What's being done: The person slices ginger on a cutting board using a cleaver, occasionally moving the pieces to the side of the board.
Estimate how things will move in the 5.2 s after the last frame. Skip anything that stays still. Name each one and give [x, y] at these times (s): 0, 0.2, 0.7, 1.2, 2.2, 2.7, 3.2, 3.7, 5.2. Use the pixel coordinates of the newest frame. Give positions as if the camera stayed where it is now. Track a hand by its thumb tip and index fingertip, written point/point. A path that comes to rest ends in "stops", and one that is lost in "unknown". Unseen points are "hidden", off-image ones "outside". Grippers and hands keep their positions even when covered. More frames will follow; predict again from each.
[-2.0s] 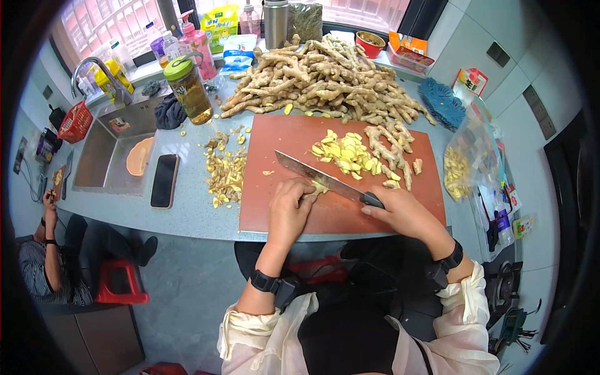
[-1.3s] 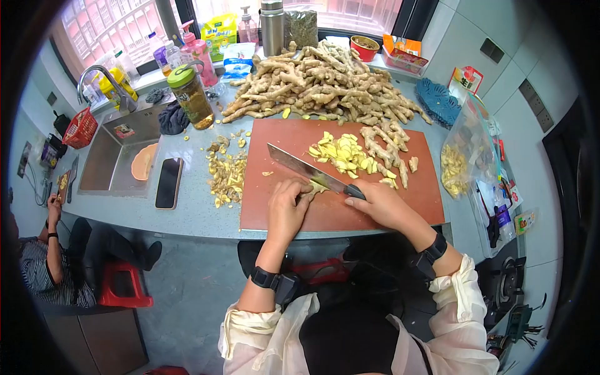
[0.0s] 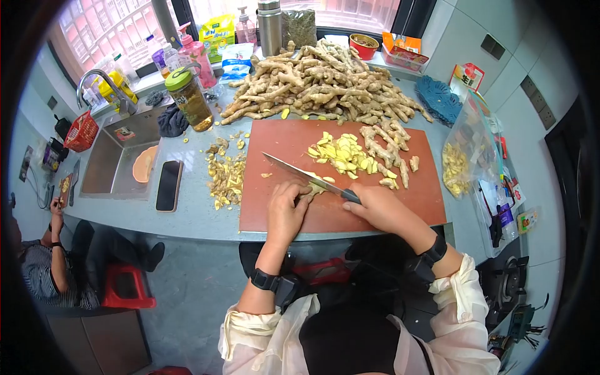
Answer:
cleaver with black handle: [311, 179] [323, 180] [323, 182] [340, 177] [314, 176] [324, 181] [319, 183] [312, 180] [327, 188]
right hand: [345, 206]/[354, 198] [360, 209]/[365, 200] [359, 211]/[367, 202] [373, 209]/[382, 201] [350, 206]/[359, 199] [365, 211]/[371, 201] [360, 213]/[370, 204] [349, 211]/[359, 202] [366, 218]/[374, 209]

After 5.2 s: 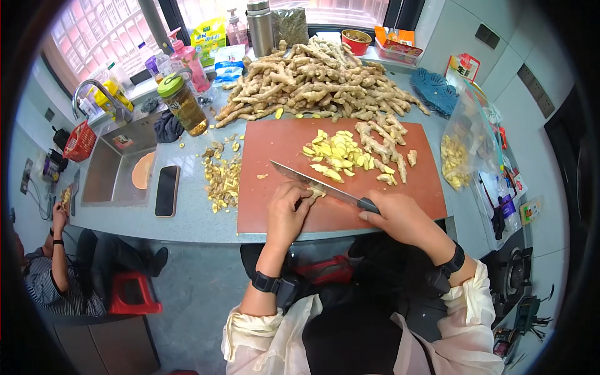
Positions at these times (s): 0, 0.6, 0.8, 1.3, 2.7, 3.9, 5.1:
cleaver with black handle: [322, 187] [330, 188] [319, 184] [322, 183] [321, 186] [364, 149] [373, 150]
left hand: [311, 200]/[307, 194] [312, 199]/[307, 194] [312, 200]/[308, 195] [312, 200]/[306, 197] [311, 200]/[306, 195] [308, 192]/[302, 189] [304, 188]/[299, 187]
right hand: [363, 215]/[372, 206] [369, 217]/[374, 207] [357, 212]/[367, 205] [359, 211]/[368, 203] [361, 214]/[371, 204] [376, 193]/[375, 199] [375, 194]/[371, 193]

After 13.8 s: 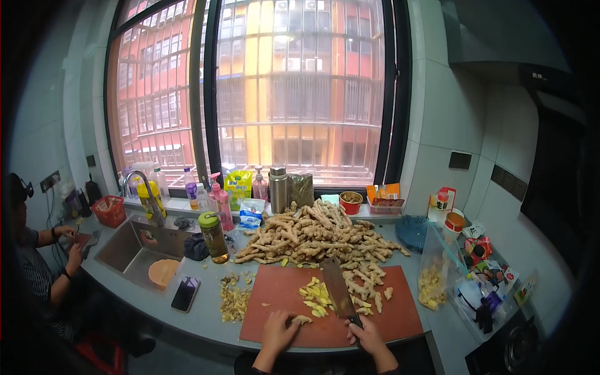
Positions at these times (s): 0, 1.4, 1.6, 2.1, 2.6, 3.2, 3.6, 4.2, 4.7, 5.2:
cleaver with black handle: [340, 293] [341, 293] [341, 293] [340, 293] [339, 293] [315, 308] [309, 299] [315, 306] [304, 302] [314, 303]
right hand: [350, 324]/[346, 323] [350, 324]/[346, 322] [350, 324]/[346, 323] [350, 324]/[346, 323] [348, 327]/[346, 323] [340, 333]/[340, 330] [332, 326]/[336, 324] [342, 332]/[345, 326] [331, 329]/[334, 323] [341, 329]/[343, 328]

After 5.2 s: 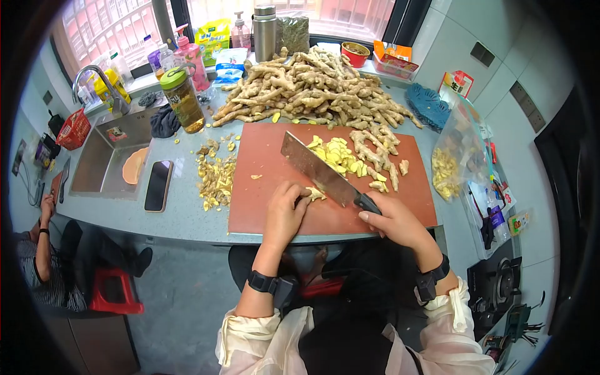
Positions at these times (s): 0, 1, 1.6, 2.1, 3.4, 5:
cleaver with black handle: [324, 173] [301, 166] [305, 176] [342, 176] hidden [365, 153]
left hand: [307, 201]/[305, 195] [308, 199]/[306, 194] [307, 199]/[305, 195] [306, 198]/[305, 192] [341, 188]/[331, 163] [297, 188]/[291, 185]
right hand: [362, 214]/[361, 212] [336, 204]/[344, 196] [339, 211]/[349, 204] [371, 211]/[370, 212] unknown

